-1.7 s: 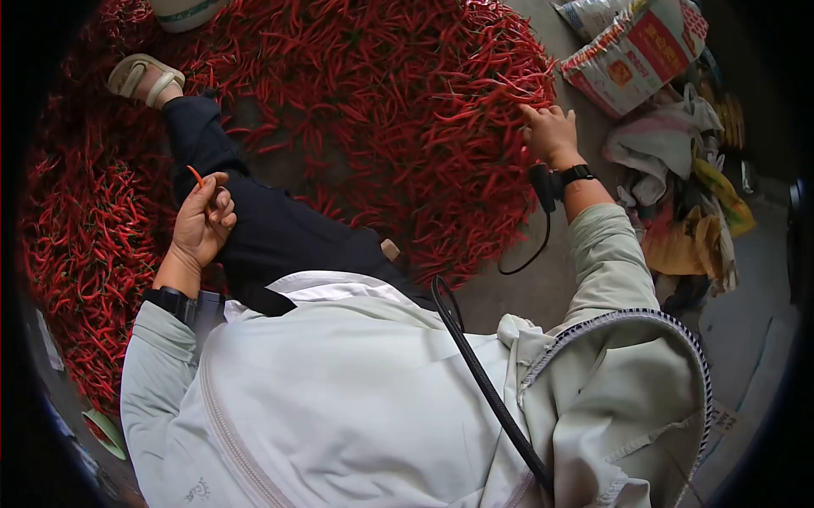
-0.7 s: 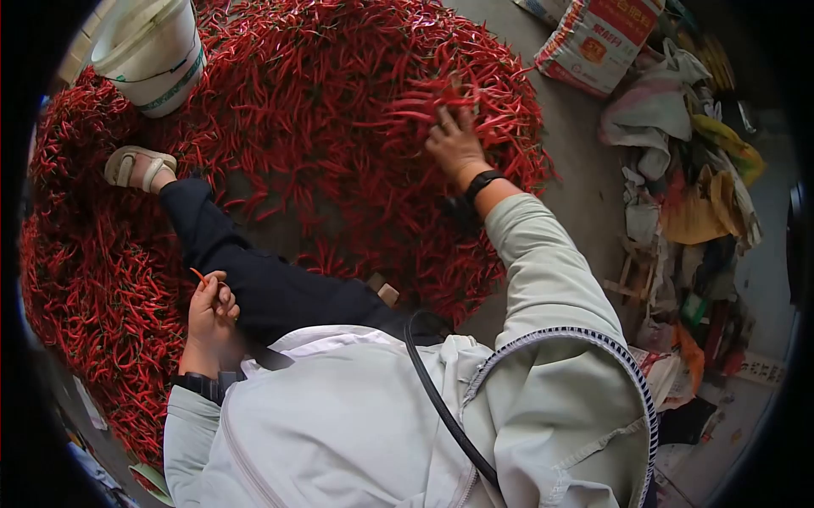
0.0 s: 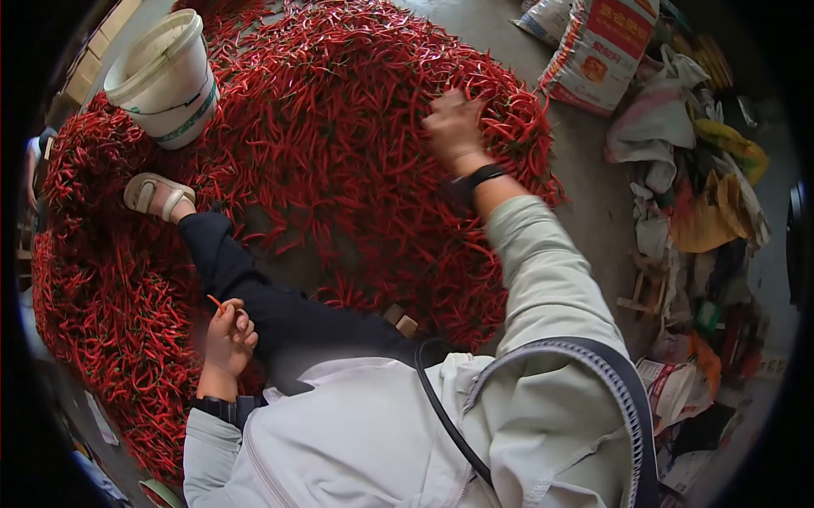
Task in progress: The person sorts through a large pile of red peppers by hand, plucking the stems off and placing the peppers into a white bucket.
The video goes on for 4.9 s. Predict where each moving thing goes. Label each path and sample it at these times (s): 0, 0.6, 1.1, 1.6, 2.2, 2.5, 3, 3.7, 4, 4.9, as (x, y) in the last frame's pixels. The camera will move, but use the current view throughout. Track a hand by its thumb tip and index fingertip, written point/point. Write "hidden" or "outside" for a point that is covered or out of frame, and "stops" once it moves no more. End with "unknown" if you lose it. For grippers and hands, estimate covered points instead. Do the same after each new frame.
thin curved red chili pepper: (215, 302) (196, 303) (200, 298) (207, 294) (213, 293) (222, 276) (247, 282) hidden hidden hidden
straight orange-red chili pepper: hidden hidden hidden hidden (495, 160) (373, 235) (266, 304) (249, 305) (248, 304) (249, 298)
left hand: (227, 303)/(236, 301) (205, 303)/(216, 299) (209, 301)/(220, 296) (218, 295)/(227, 290) (226, 293)/(235, 288) (237, 277)/(252, 269) (255, 282)/(272, 286) (263, 308)/(270, 311) (262, 306)/(268, 309) (261, 299)/(268, 304)
right hand: (439, 131)/(438, 128) (304, 243)/(300, 236) (367, 181)/(363, 170) (525, 138)/(527, 136) (503, 162)/(506, 158) (392, 229)/(394, 221) (290, 287)/(295, 279) (512, 198)/(508, 184) (480, 171)/(474, 157) (459, 195)/(455, 184)

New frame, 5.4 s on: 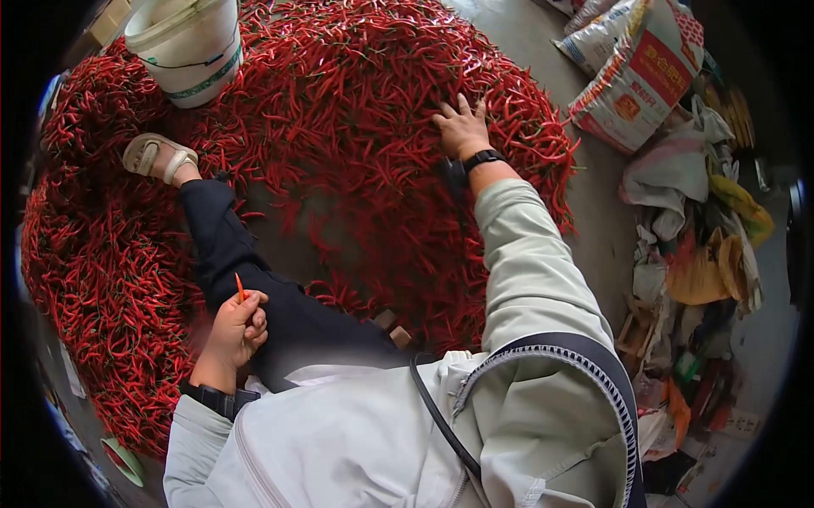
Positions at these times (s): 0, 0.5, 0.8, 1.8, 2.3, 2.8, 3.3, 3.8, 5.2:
straight orange-red chili pepper: (240, 288) (240, 286) (244, 285) (237, 294) (239, 296) (225, 297) (223, 283) (222, 285) (210, 286)
left hand: (253, 293)/(261, 298) (253, 292)/(259, 295) (255, 290)/(264, 294) (250, 297)/(258, 301) (253, 300)/(261, 304) (240, 301)/(250, 303) (237, 287)/(246, 289) (236, 289)/(244, 292) (223, 292)/(231, 299)
right hand: (449, 131)/(440, 116) (532, 186)/(542, 152) (538, 210)/(542, 181) (392, 285)/(388, 280) (479, 298)/(483, 293) (549, 285)/(545, 280) (571, 226)/(570, 220) (501, 244)/(500, 235) (351, 123)/(345, 117)

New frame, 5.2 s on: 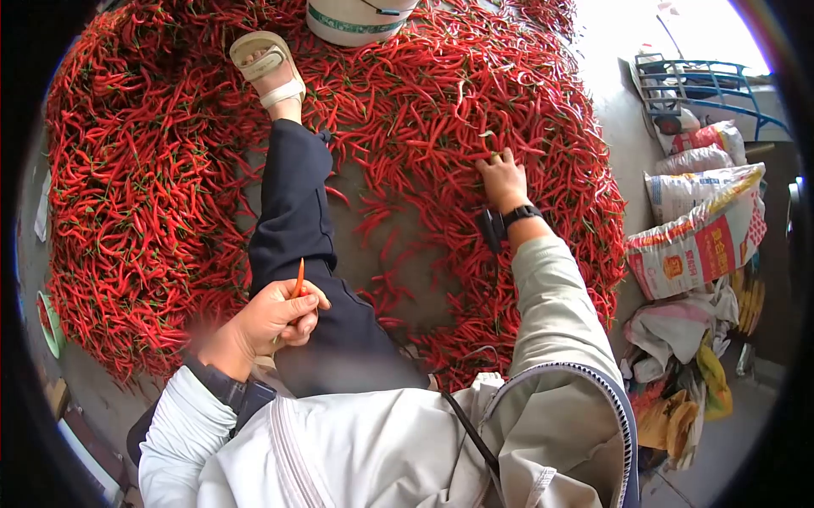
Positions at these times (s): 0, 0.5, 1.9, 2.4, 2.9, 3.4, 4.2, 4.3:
straight orange-red chili pepper: (299, 279) (304, 278) (303, 280) (291, 282) (298, 283) (287, 286) (294, 260) (282, 238)
left hand: (314, 295)/(323, 307) (316, 293)/(325, 305) (316, 291)/(325, 304) (304, 293)/(312, 304) (311, 294)/(319, 305) (304, 297)/(312, 306) (305, 271)/(318, 283) (297, 251)/(311, 262)
right hand: (487, 174)/(481, 163) (502, 212)/(496, 197) (518, 299)/(518, 282) (403, 234)/(400, 216) (444, 270)/(448, 260) (445, 261)/(450, 242) (589, 278)/(592, 269) (569, 253)/(570, 240)

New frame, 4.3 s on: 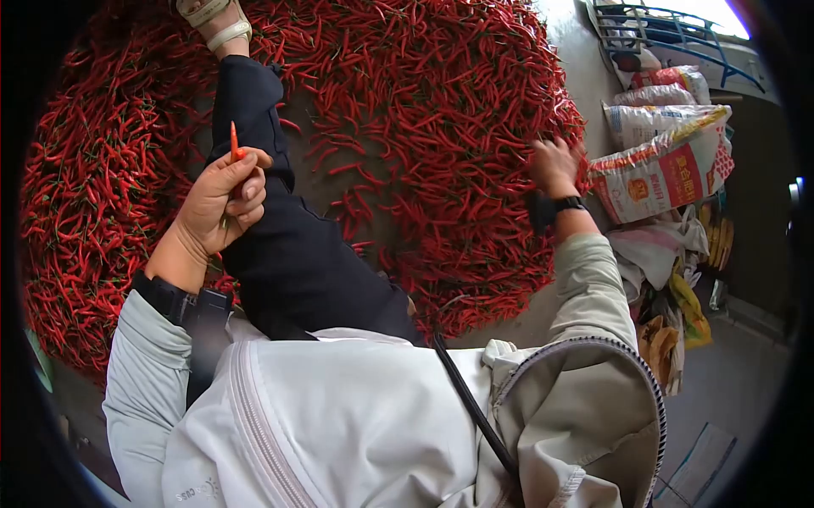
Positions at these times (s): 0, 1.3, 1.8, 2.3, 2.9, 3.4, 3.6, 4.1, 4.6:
straight orange-red chili pepper: (234, 144) (230, 158) (239, 170) (244, 208) (235, 214) (258, 200) (278, 203) (262, 208) (301, 206)
red chili pepper with green stem: hidden hidden hidden hidden hidden hidden hidden (558, 192) (501, 188)
left hand: (250, 155)/(266, 164) (244, 168)/(262, 174) (255, 178)/(270, 182) (260, 216)/(269, 219) (252, 225)/(261, 228) (272, 209)/(286, 213) (293, 215)/(305, 219) (279, 220)/(293, 224) (321, 225)/(332, 222)
right hand: (533, 160)/(533, 148) (402, 185)/(408, 176) (520, 214)/(519, 199) (432, 213)/(431, 206) (373, 232)/(366, 218) (477, 261)/(473, 256) (524, 258)/(521, 251) (542, 200)/(543, 199) (494, 208)/(500, 197)

